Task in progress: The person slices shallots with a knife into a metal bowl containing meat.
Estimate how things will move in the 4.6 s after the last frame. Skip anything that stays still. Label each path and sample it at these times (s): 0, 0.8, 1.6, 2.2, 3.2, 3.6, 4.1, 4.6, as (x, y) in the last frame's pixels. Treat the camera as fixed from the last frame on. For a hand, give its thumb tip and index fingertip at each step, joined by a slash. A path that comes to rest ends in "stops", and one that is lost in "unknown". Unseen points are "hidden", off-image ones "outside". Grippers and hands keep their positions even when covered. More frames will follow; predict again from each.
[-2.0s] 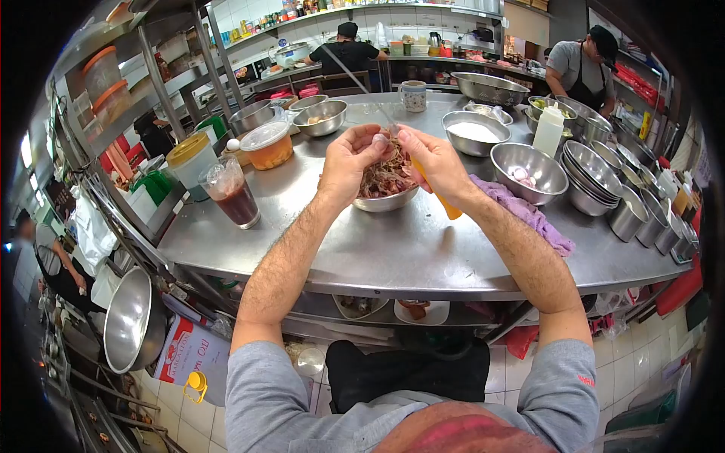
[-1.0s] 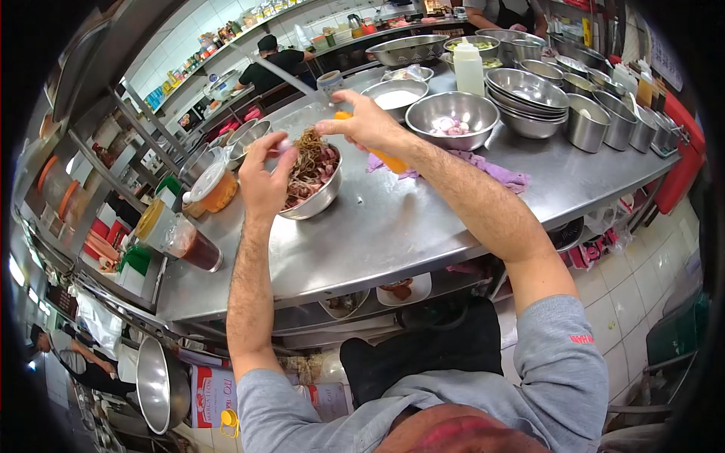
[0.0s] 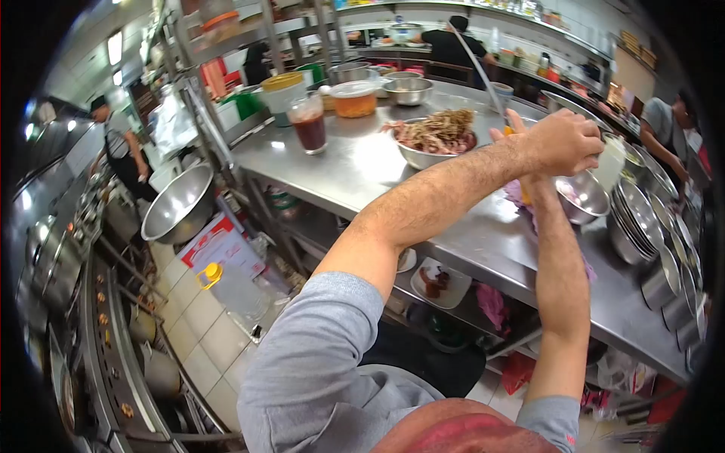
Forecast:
long knife with orange handle: (498, 105) (478, 112) (480, 114) (486, 113) (474, 259) (418, 327) (428, 326) (431, 330)
metal bowl of unpeeled shallots with dry stalks: (436, 139) (436, 139) (436, 139) (435, 145) (409, 347) (407, 345) (407, 339) (412, 336)
left hand: (593, 170)/(594, 153) (418, 99)/(412, 94) (404, 111)/(409, 112) (408, 130)/(407, 135) (396, 316)/(400, 310) (402, 319)/(404, 318) (393, 320)/(398, 316) (402, 338)/(411, 333)
right hand: (493, 134)/(511, 108) (487, 143)/(494, 121) (490, 145)/(498, 125) (489, 141)/(498, 121) (449, 279)/(460, 252) (420, 362)/(433, 336) (427, 360)/(441, 337) (424, 359)/(443, 338)

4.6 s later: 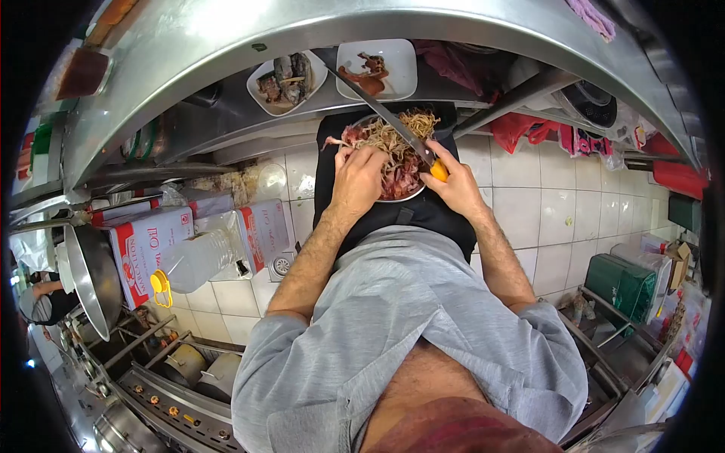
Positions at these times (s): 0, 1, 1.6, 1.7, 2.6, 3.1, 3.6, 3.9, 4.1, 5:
long knife with orange handle: (408, 136) (400, 139) (383, 142) (384, 141) (368, 146) (371, 145) (376, 136) (362, 149) (358, 149) (380, 141)
small purple shallot: hidden hidden (389, 164) (391, 165) (384, 164) (374, 165) (363, 159) (364, 162) stops
left hand: (379, 168)/(387, 156) (390, 175)/(392, 170) (383, 162)/(388, 160) (389, 169)/(390, 160) (380, 167)/(377, 152) (376, 165)/(384, 159) (371, 164)/(362, 150) (359, 161)/(357, 159) (358, 159)/(357, 158) (372, 170)/(358, 147)
right hand: (424, 177)/(430, 140) (413, 179)/(417, 143) (390, 178)/(395, 143) (389, 177)/(397, 142) (393, 173)/(388, 148) (380, 192)/(384, 145) (395, 155)/(385, 148) (386, 165)/(374, 153) (382, 169)/(375, 150) (392, 155)/(388, 147)

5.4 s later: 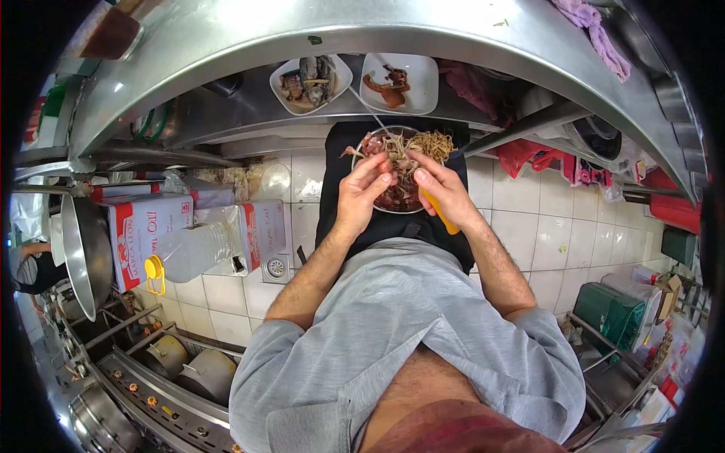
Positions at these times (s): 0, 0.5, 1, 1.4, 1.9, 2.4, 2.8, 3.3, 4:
long knife with orange handle: (401, 154) (362, 158) (373, 150) (389, 157) (402, 157) (396, 156) (411, 143) (396, 140) (367, 154)
left hand: (390, 176)/(384, 160) (377, 173)/(380, 162) (386, 170)/(384, 161) (390, 175)/(385, 164) (393, 164)/(390, 145) (392, 168)/(389, 156) (387, 174)/(390, 157) (377, 163)/(379, 148) (386, 170)/(381, 152)
right hand: (416, 172)/(407, 154) (393, 188)/(389, 157) (401, 180)/(393, 159) (408, 180)/(394, 167) (410, 171)/(399, 156) (409, 171)/(396, 162) (421, 159)/(412, 150) (416, 167)/(414, 171) (392, 187)/(395, 158)

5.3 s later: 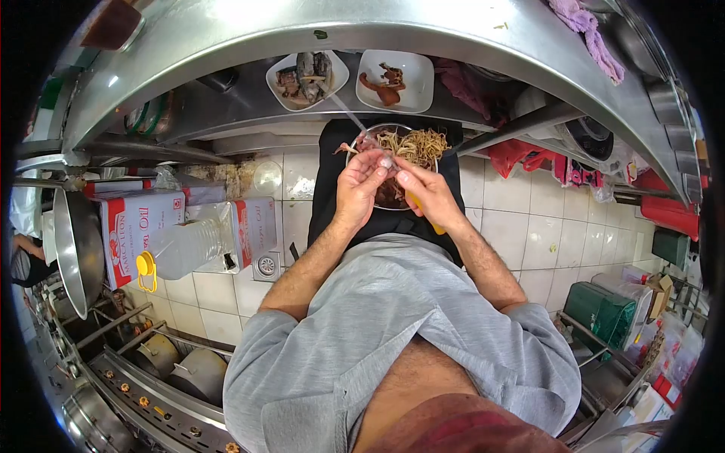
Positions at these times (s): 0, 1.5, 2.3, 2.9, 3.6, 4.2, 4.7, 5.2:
long knife with orange handle: (379, 145) (382, 148) (368, 155) (365, 158) (373, 153) (399, 150) (390, 150) (383, 148)
right hand: (398, 176)/(392, 161) (404, 177)/(395, 163) (399, 184)/(396, 160) (397, 187)/(393, 159) (403, 180)/(392, 167) (418, 166)/(415, 187) (407, 172)/(395, 162) (406, 176)/(403, 163)

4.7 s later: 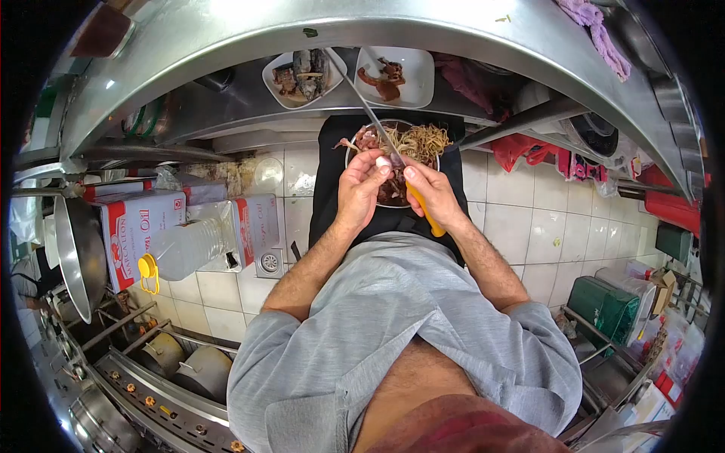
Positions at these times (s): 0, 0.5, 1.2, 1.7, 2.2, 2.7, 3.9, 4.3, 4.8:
long knife with orange handle: (390, 147) (383, 145) (400, 148) (406, 148) (372, 154) (364, 155) (384, 151) (389, 142) (382, 146)
left hand: (387, 168)/(382, 151) (387, 172)/(380, 154) (387, 169)/(383, 150) (377, 165)/(381, 151) (374, 163)/(378, 149) (373, 163)/(377, 150) (385, 170)/(384, 156) (374, 165)/(374, 150) (368, 157)/(374, 144)
right hand: (407, 170)/(395, 160) (406, 175)/(404, 160) (414, 161)/(399, 167) (420, 161)/(417, 177) (397, 184)/(396, 157) (392, 190)/(392, 162) (404, 169)/(394, 158) (409, 166)/(405, 151) (400, 177)/(401, 151)

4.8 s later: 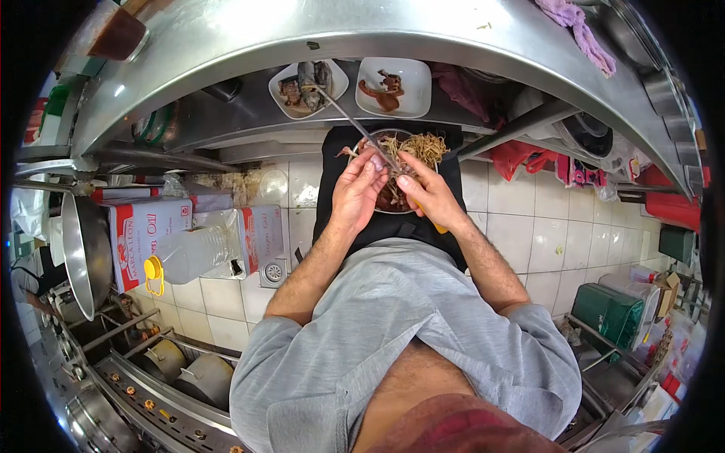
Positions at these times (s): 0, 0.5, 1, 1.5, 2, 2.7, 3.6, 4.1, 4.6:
long knife with orange handle: (382, 153) (363, 157) (365, 158) (402, 142) (382, 142) (377, 155) hidden hidden hidden
metal bowl of unpeeled shallots with dry stalks: (393, 163) (393, 163) (393, 163) (393, 163) (393, 163) (393, 174) (116, 216) outside hidden
left hand: (368, 163)/(374, 151) (380, 164)/(379, 153) (381, 167)/(382, 157) (376, 166)/(384, 155) (363, 163)/(372, 153) (357, 179)/(351, 179) (97, 274)/(106, 268) outside/(149, 4) unknown
right hand: (399, 181)/(400, 158) (391, 193)/(394, 162) (395, 192)/(395, 166) (414, 162)/(406, 153) (404, 178)/(406, 151) (406, 192)/(402, 174) (49, 224)/(43, 137) unknown

